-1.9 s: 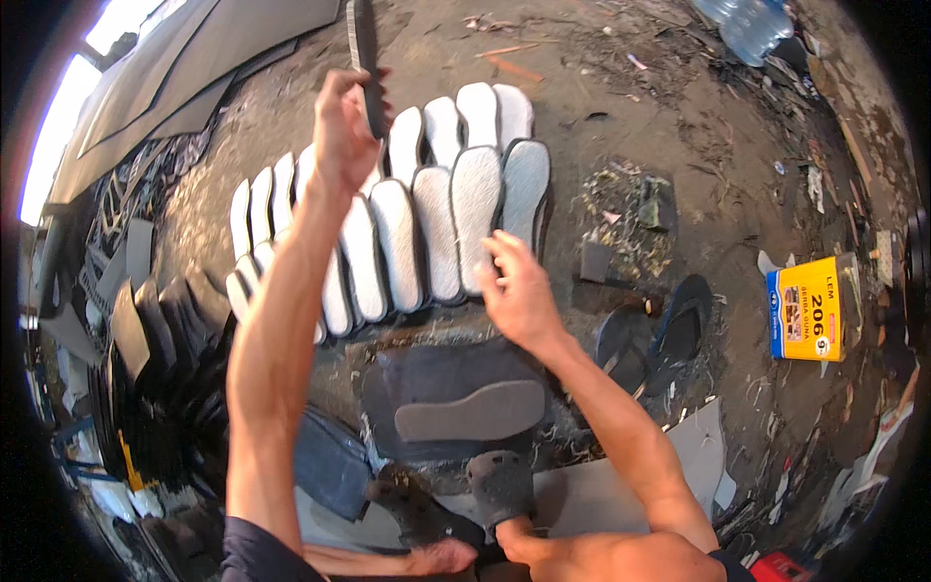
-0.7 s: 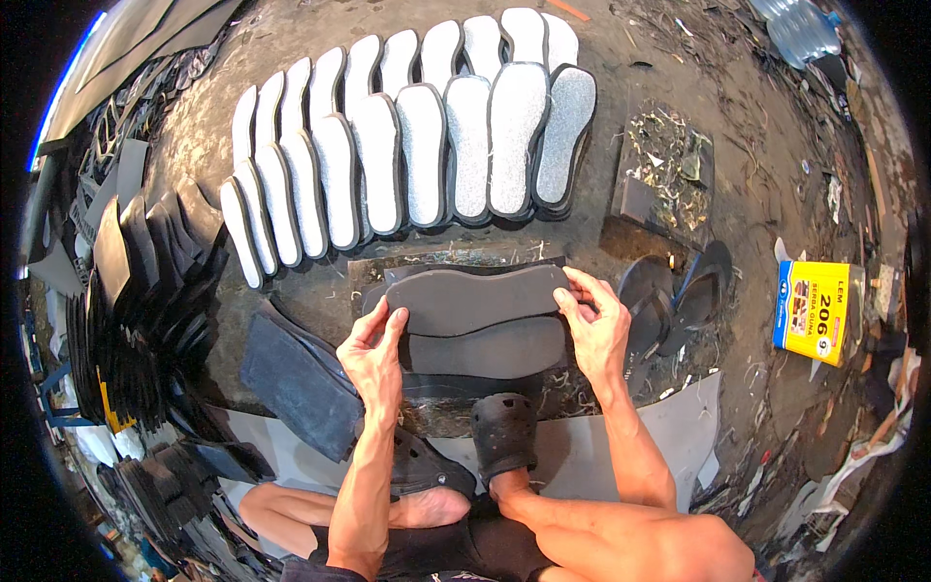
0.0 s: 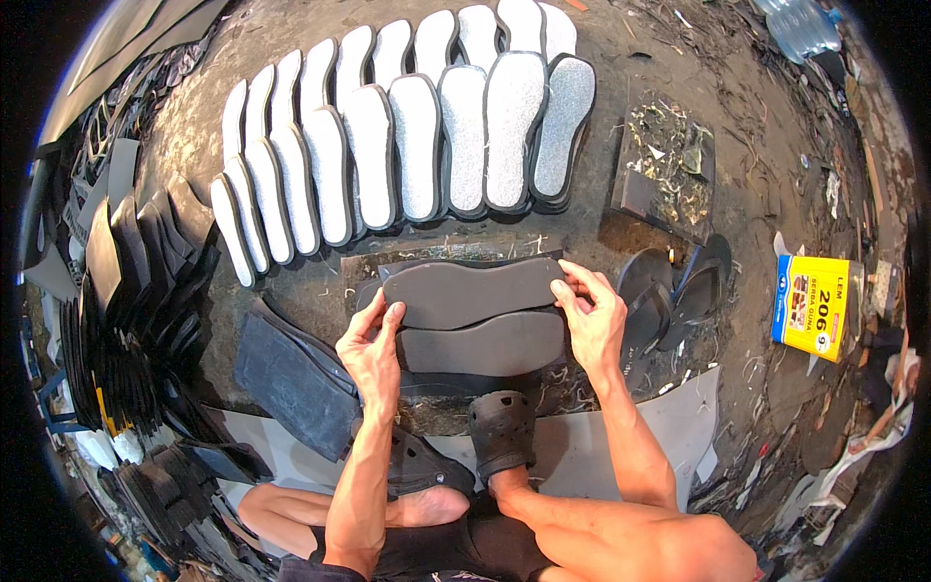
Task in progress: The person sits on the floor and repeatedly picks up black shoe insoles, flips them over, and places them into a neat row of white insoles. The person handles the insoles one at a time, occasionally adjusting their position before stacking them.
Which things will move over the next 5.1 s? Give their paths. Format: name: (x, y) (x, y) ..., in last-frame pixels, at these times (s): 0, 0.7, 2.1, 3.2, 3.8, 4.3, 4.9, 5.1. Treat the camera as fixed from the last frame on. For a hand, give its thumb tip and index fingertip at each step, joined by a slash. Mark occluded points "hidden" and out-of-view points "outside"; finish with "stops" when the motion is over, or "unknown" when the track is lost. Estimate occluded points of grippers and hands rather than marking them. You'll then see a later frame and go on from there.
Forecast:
black rubber sheet: (295, 378) (295, 378) (295, 378) (292, 373) (354, 461) (460, 310) stops
left hand: (400, 307)/(383, 289) (402, 312)/(373, 283) (274, 395)/(254, 385) (310, 392)/(303, 386) (337, 490)/(268, 476) (442, 371)/(406, 330) (440, 378)/(414, 342) (441, 376)/(414, 339)
right hand: (555, 285)/(563, 262) (571, 290)/(574, 270) (607, 343)/(605, 337) (585, 376)/(586, 358) (413, 437)/(372, 417) (524, 324)/(555, 282) (476, 84)/(546, 56) (469, 82)/(541, 49)

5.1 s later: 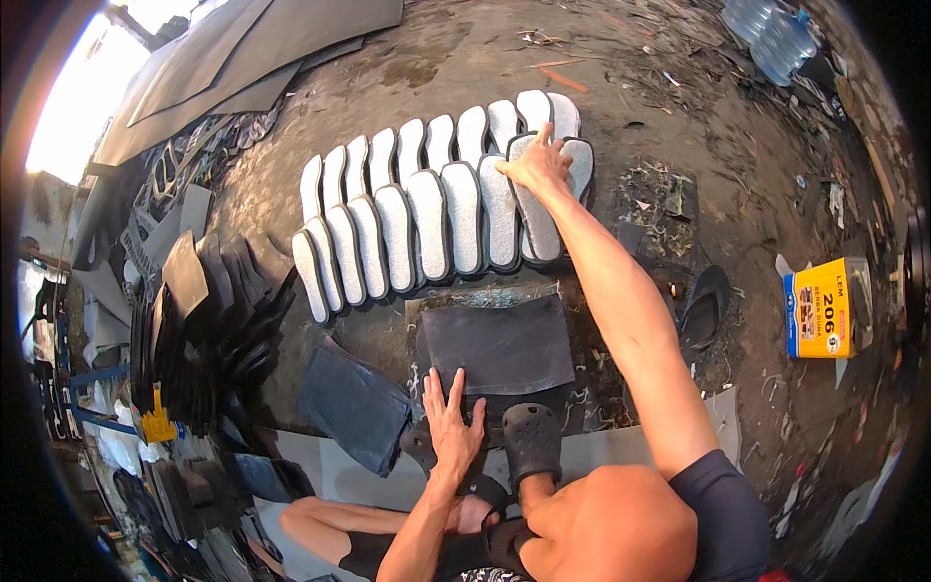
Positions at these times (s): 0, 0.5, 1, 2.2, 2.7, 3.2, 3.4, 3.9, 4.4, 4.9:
black insole with white side: (534, 204) (492, 365) (555, 318) (501, 370) (498, 373) (495, 374) (487, 376) (506, 370) stops
black insole with white side: (535, 113) (535, 113) (535, 113) (535, 113) (535, 113) (535, 113) (535, 113) (535, 113) (552, 50) (489, 362)
left hand: (481, 404)/(460, 371) (421, 371)/(428, 352) (460, 398)/(462, 377) (446, 381)/(439, 373) (446, 384)/(438, 379) (448, 382)/(441, 382) (444, 382)/(434, 384) (443, 387)/(436, 388) (447, 384)/(438, 386) (431, 369)/(422, 354)
right hand: (498, 168)/(550, 135) (554, 361)/(553, 296) (624, 336)/(630, 305) (568, 351)/(577, 323) (569, 356)/(576, 332) (570, 355)/(592, 340) (546, 353)/(568, 353) (537, 167)/(530, 138) (548, 80)/(538, 62) (543, 344)/(551, 321)

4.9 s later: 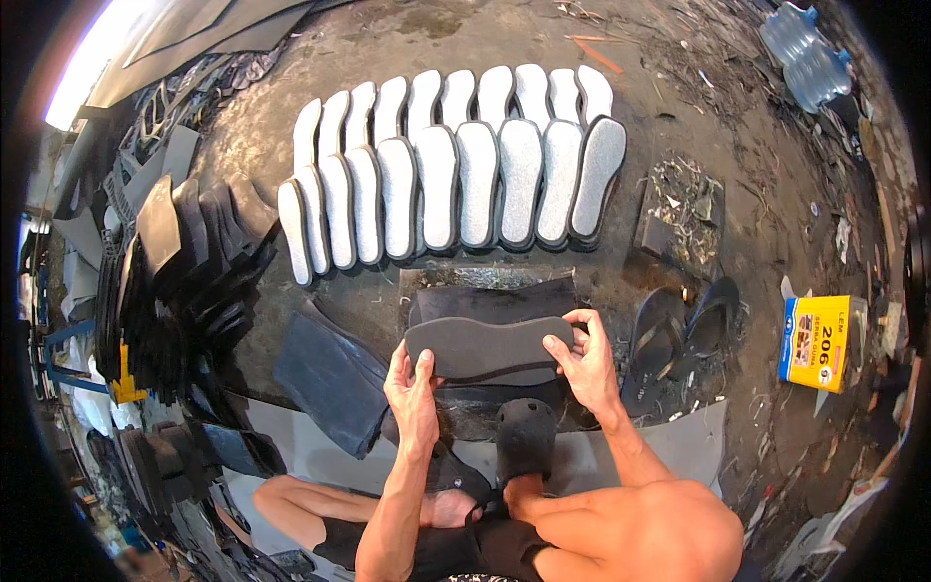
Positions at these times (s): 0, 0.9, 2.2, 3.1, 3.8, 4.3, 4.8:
black rubber sheet: (492, 313) (513, 339) (500, 338) (504, 333) (343, 438) hidden hidden
black insole with white side: (509, 375) (509, 375) (509, 375) (503, 358) (336, 466) hidden hidden
black insole with white side: (489, 346) (674, 383) (498, 313) (503, 310) (329, 422) hidden hidden
left hand: (424, 349)/(413, 330) (501, 349)/(518, 333) (432, 327)/(416, 314) (437, 321)/(423, 317) (305, 472)/(292, 467) (261, 419)/(240, 412) (284, 366)/(279, 363)
right hand: (551, 334)/(560, 309) (691, 341)/(687, 321) (567, 305)/(572, 285) (566, 304)/(586, 289) (526, 348)/(535, 349) (527, 350)/(523, 354) (537, 368)/(534, 370)

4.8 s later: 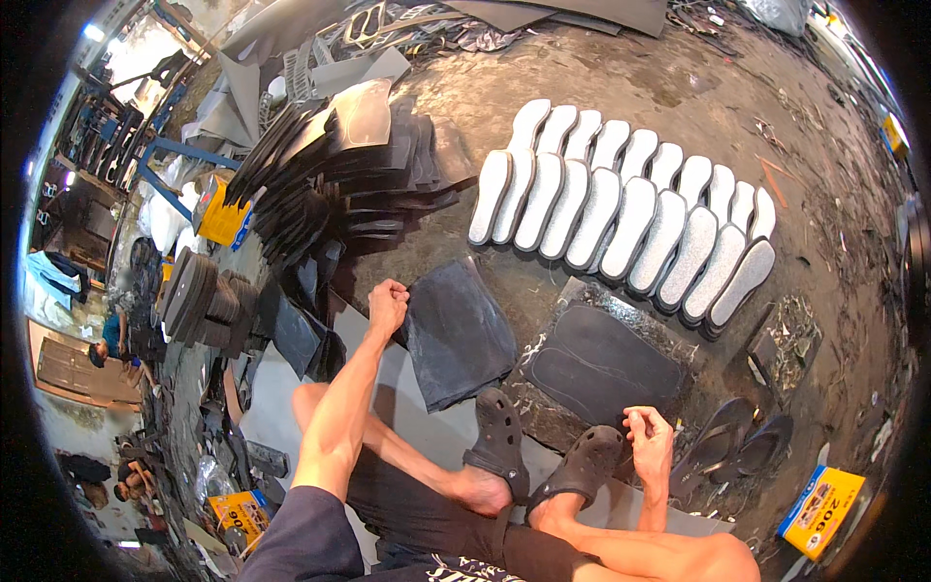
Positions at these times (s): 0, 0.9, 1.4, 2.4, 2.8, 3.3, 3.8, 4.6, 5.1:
black rubber sheet: (458, 332) (449, 327) (603, 383) (629, 359) (623, 360) (623, 360) (623, 360) (622, 359) (633, 353)
black insole with white side: (742, 284) (742, 284) (742, 284) (753, 277) (759, 290) (705, 370) (688, 346) (687, 343) (623, 379)
left hand: (409, 296)/(406, 291) (449, 367)/(452, 342) (413, 349)/(408, 312) (573, 387)/(566, 352) (574, 387)/(570, 354) (561, 366)/(553, 343) (569, 368)/(577, 335) (576, 350)/(571, 352) (563, 355)/(555, 344)
right hand: (634, 412)/(627, 414) (500, 413)/(491, 391) (648, 390)/(652, 364) (721, 293)/(764, 290) (754, 291)/(748, 296) (658, 386)/(689, 348) (725, 389)/(728, 369) (735, 393)/(738, 373) (671, 402)/(682, 391)

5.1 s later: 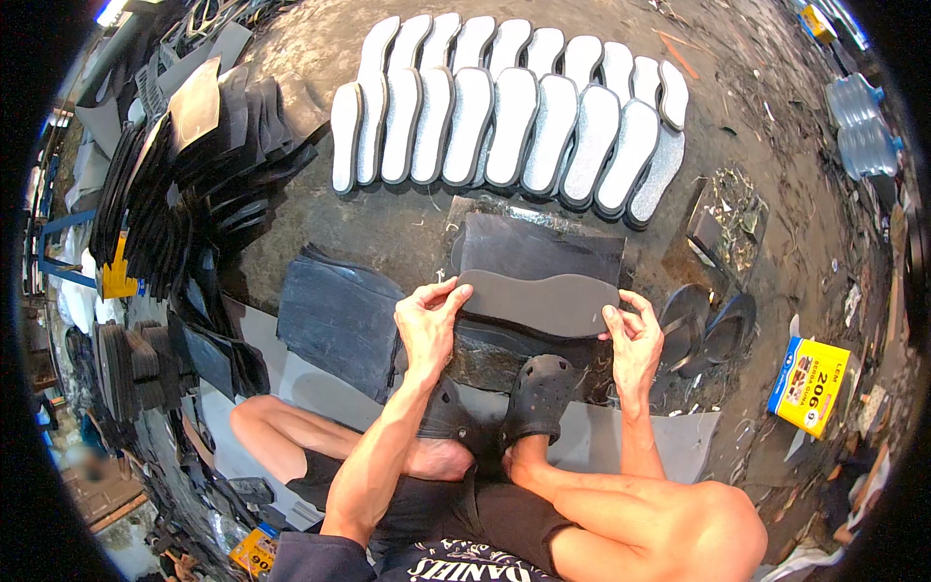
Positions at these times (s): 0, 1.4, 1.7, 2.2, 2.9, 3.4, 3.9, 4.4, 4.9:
black rubber sheet: (540, 262) (540, 262) (540, 262) (540, 262) (540, 262) (540, 262) (558, 264) (556, 270) (571, 260)
black insole with white side: (538, 304) (539, 312) (571, 300) stops
black insole with white side: (673, 95) (673, 95) (673, 95) (672, 88) (535, 295) (551, 256) (610, 382) (589, 412) (559, 279)
left hand: (467, 289)/(454, 278) (464, 298)/(449, 294) (462, 295)/(448, 295) (450, 299)/(438, 300) (458, 280)/(446, 265) (474, 256)/(457, 242) (545, 259)/(555, 222) (543, 281)/(570, 269) (489, 276)/(472, 248)
right hand: (607, 309)/(617, 293) (576, 302)/(586, 315) (638, 180)/(643, 160) (679, 94)/(678, 76) (596, 293)/(603, 277) (608, 279)/(616, 260) (661, 332)/(660, 312) (631, 366)/(624, 351) (623, 301)/(626, 284)

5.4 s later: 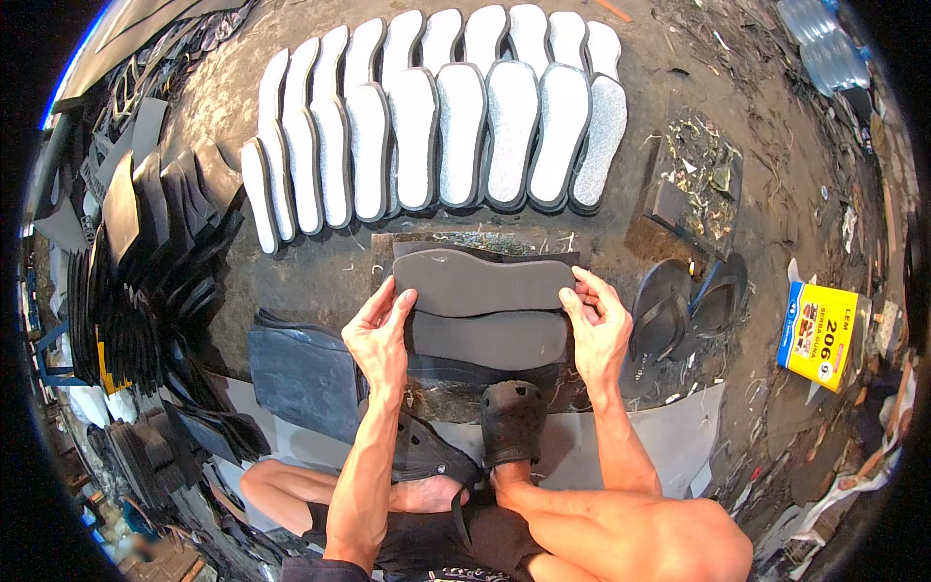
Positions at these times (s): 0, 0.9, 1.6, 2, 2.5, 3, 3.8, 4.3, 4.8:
black rubber sheet: (484, 308) (478, 313) (347, 456) (142, 501) hidden hidden hidden hidden hidden
black insole with white side: (487, 339) (477, 342) (362, 484) hidden hidden hidden hidden hidden hidden
black insole with white side: (484, 282) (481, 280) (373, 398) hidden hidden hidden hidden hidden hidden
black rubber sheet: (305, 378) (305, 378) (305, 378) (305, 378) (305, 378) (315, 382) (532, 389) (544, 365) (482, 317)
left hand: (412, 294)/(391, 276) (415, 286)/(396, 281) (320, 409)/(308, 400) (195, 485)/(186, 492) (280, 369)/(260, 370) (281, 378)/(276, 381) (548, 506)/(556, 495) (452, 417)/(443, 410) (404, 318)/(393, 309)
right hand: (563, 294)/(575, 270) (558, 284)/(582, 263) (520, 321)/(534, 323) (511, 331)/(505, 331) (507, 344)/(502, 342) (499, 350)/(494, 347) (537, 315)/(520, 295) (594, 283)/(594, 258) (566, 298)/(580, 283)

